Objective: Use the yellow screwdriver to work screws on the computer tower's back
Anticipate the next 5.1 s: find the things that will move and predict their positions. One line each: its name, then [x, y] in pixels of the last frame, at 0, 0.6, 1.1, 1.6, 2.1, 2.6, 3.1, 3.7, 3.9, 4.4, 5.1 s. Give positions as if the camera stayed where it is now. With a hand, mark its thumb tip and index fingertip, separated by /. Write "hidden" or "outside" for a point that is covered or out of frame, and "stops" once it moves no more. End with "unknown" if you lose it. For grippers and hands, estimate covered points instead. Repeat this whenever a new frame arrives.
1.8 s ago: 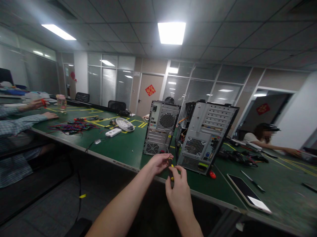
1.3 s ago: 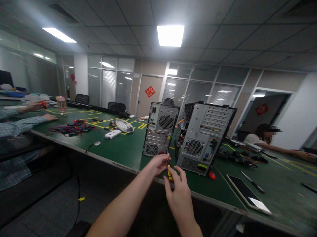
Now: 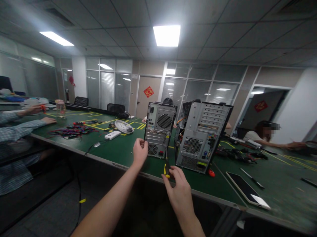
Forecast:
yellow and black screwdriver: [166, 167] [170, 165] [173, 163] [172, 163] [168, 165] stops
left hand: [147, 142]/[146, 142] [148, 152]/[146, 140] [141, 143]/[141, 144] [141, 139]/[144, 143] [153, 149]/[147, 141] stops
right hand: [166, 174]/[166, 172] [171, 173]/[168, 167] [175, 172]/[171, 166] [174, 171]/[171, 167] [169, 173]/[168, 166] [169, 173]/[168, 169] [171, 173]/[168, 167] stops

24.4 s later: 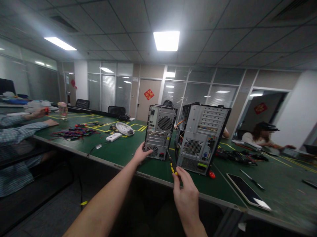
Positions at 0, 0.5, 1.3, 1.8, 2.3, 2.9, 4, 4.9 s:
right hand: [176, 174]/[174, 168] [171, 175]/[170, 168] [170, 174]/[171, 172] [170, 176]/[166, 170] [170, 177]/[167, 170] [169, 175]/[169, 172] [172, 174]/[172, 168] [174, 174]/[173, 169]

